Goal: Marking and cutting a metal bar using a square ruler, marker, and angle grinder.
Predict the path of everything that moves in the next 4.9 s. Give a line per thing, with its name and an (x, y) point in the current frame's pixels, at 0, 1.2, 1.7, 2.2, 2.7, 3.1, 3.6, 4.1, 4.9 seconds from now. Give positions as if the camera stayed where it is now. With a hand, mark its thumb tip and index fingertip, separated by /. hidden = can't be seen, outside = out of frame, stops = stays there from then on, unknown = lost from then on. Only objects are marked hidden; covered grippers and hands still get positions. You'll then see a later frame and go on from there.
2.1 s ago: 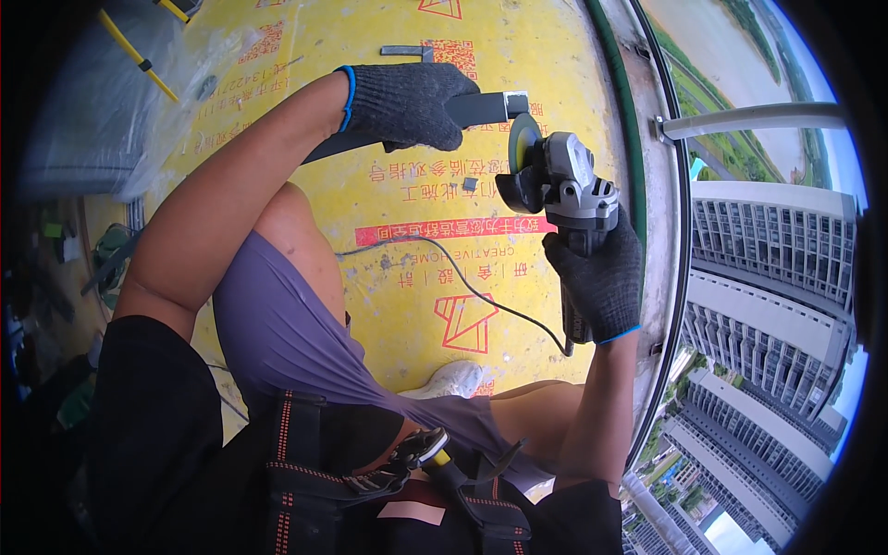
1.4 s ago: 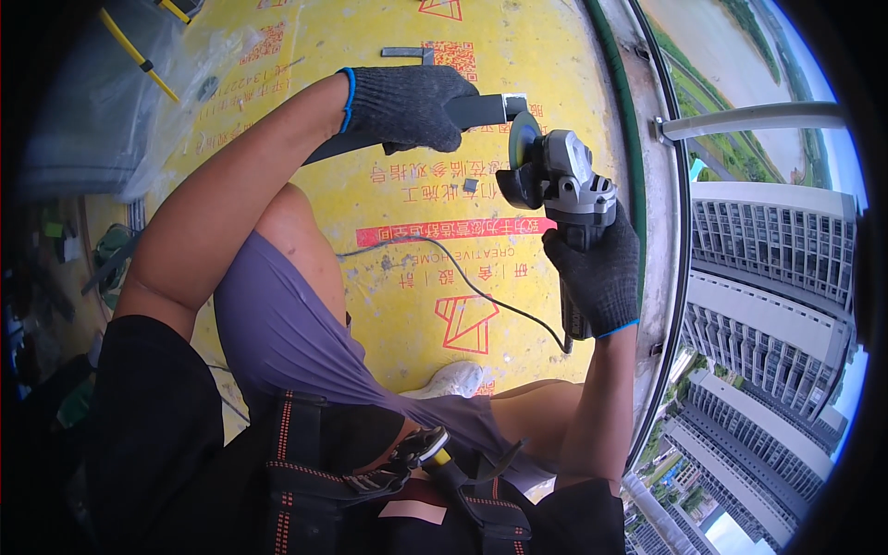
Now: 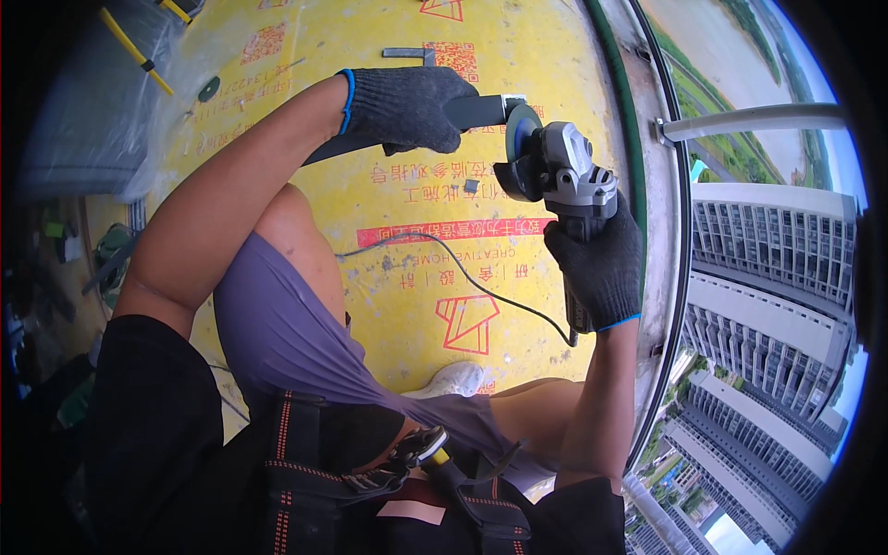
corded angle grinder: (576, 193) (576, 190) (565, 183) (568, 183) (565, 181) (574, 192) (553, 205) (545, 200) (588, 179)
left hand: (444, 147)/(458, 118) (443, 148)/(457, 118) (445, 142)/(454, 120) (446, 144)/(458, 119) (443, 143)/(452, 126) (442, 144)/(455, 126) (445, 143)/(448, 121) (436, 133)/(447, 125) (440, 145)/(440, 135)
right hand: (555, 221)/(580, 201) (551, 223)/(580, 196) (541, 215)/(576, 195) (543, 212)/(575, 195) (542, 212)/(575, 198) (549, 219)/(579, 206) (525, 234)/(563, 209) (515, 230)/(557, 203) (582, 207)/(617, 185)

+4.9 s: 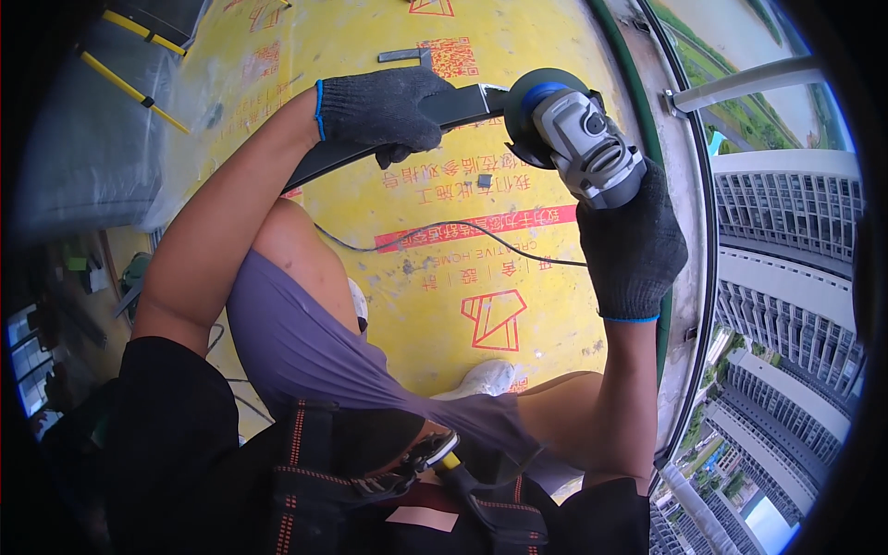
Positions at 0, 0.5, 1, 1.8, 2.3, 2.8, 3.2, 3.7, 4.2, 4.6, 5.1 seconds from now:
corded angle grinder: (594, 160) (574, 155) (567, 154) (563, 156) (574, 156) (573, 159) (565, 157) (556, 160) (585, 163) (582, 141) (594, 132)
left hand: (433, 143)/(434, 133) (431, 145)/(434, 133) (433, 145)/(437, 136) (431, 147)/(438, 136) (435, 146)/(438, 136) (439, 143)/(448, 126) (439, 141)/(447, 120) (434, 142)/(447, 115) (434, 145)/(450, 123) (440, 146)/(445, 127) (438, 156)/(447, 141)
right hand: (591, 189)/(625, 162) (583, 186)/(612, 154) (575, 185)/(604, 149) (581, 181)/(602, 151) (586, 190)/(612, 156) (581, 197)/(607, 168) (580, 195)/(602, 165) (578, 195)/(597, 163) (589, 195)/(614, 173) (578, 188)/(610, 149) (599, 177)/(624, 151)

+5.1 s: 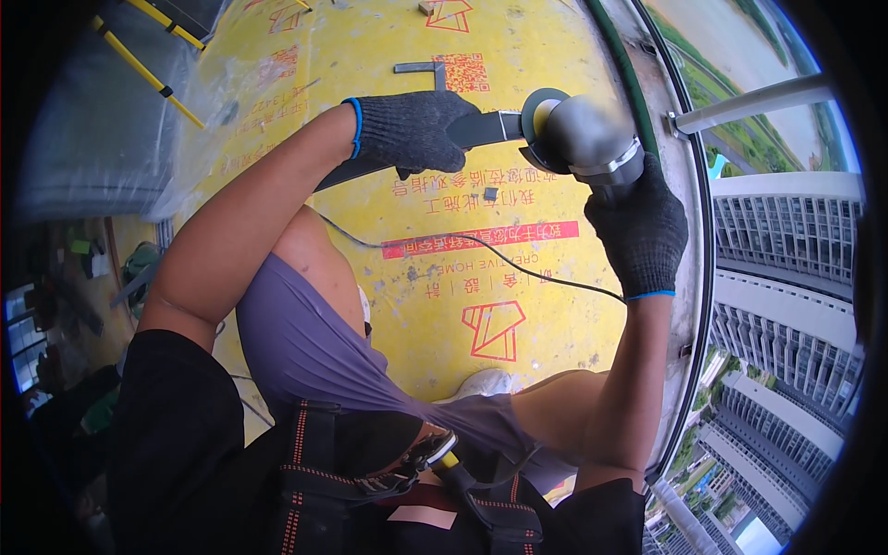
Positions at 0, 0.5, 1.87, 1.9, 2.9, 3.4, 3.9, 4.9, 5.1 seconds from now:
corded angle grinder: (598, 150) (604, 158) (583, 183) (583, 183) (598, 197) (591, 198) (586, 192) stops
right hand: (601, 192)/(625, 169) (608, 197)/(630, 176) (579, 226)/(609, 196) (578, 226)/(609, 197) (592, 233)/(621, 211) (584, 234)/(614, 208) (579, 233)/(609, 205) (577, 230)/(610, 203) (576, 230)/(605, 197)

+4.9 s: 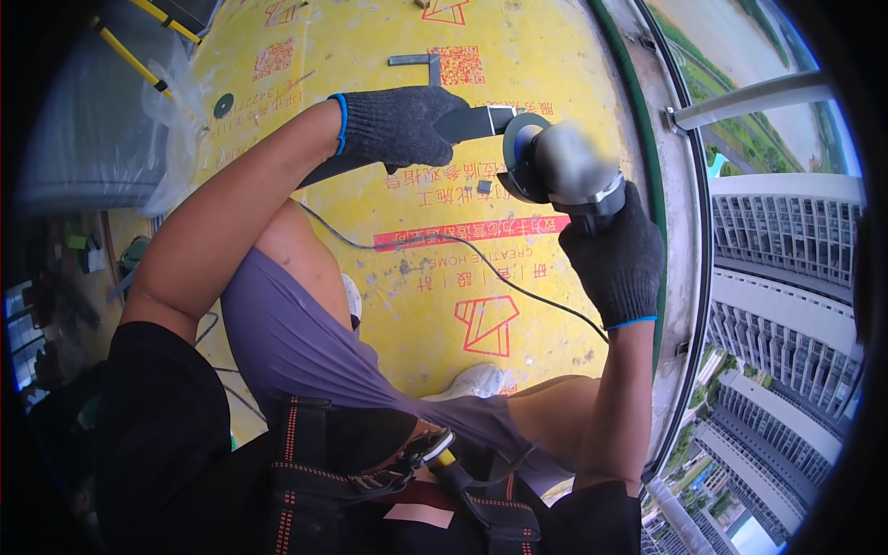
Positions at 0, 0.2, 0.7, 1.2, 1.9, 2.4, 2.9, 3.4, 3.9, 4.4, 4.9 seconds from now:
dark gray metal bar: (336, 165) (335, 164) (333, 165) (340, 167) (481, 125) (496, 119) (503, 122) (510, 121) stops
corded angle grinder: (581, 180) (577, 179) (582, 184) (562, 192) (562, 193) (558, 188) (543, 214) (521, 223) stops
left hand: (445, 156)/(449, 145) (447, 156)/(452, 143) (438, 160)/(462, 136) (439, 152)/(458, 123) (454, 148)/(465, 105) (461, 146)/(470, 107) (466, 147)/(468, 125) (470, 142)/(476, 118) stops
right hand: (570, 223)/(605, 195) (568, 222)/(599, 189) (566, 219)/(590, 192) (535, 223)/(567, 201) (532, 217)/(570, 197) (522, 210)/(559, 188) (514, 217)/(517, 213) (492, 222)/(502, 215) (482, 221)/(496, 212) (484, 221)/(499, 211) (489, 220)/(509, 209)

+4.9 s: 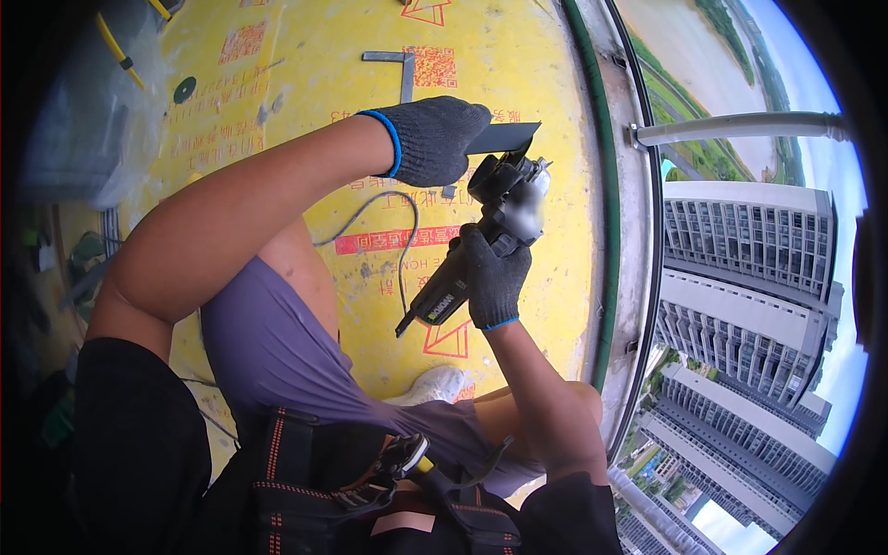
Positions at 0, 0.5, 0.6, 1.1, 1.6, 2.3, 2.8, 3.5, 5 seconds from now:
dark gray metal bar: (499, 137) (362, 170) (360, 170) (349, 170) (349, 170) (341, 172) (337, 171) (332, 171) (330, 167)
corded angle grinder: (494, 228) (549, 214) stops
left hand: (454, 158)/(466, 134) (470, 167)/(468, 141) (471, 168)/(467, 143) (476, 168)/(465, 148) (468, 165)/(466, 145) (465, 173)/(461, 148) (463, 172)/(459, 151) (461, 170)/(458, 149) (454, 170)/(451, 125)
right hand: (466, 231)/(483, 219) (517, 223)/(542, 208) (514, 223)/(542, 206) (518, 222)/(554, 200) (521, 220)/(556, 197) (517, 220)/(555, 199) (521, 223)/(555, 199) (517, 218)/(553, 196) (521, 227)/(550, 206)

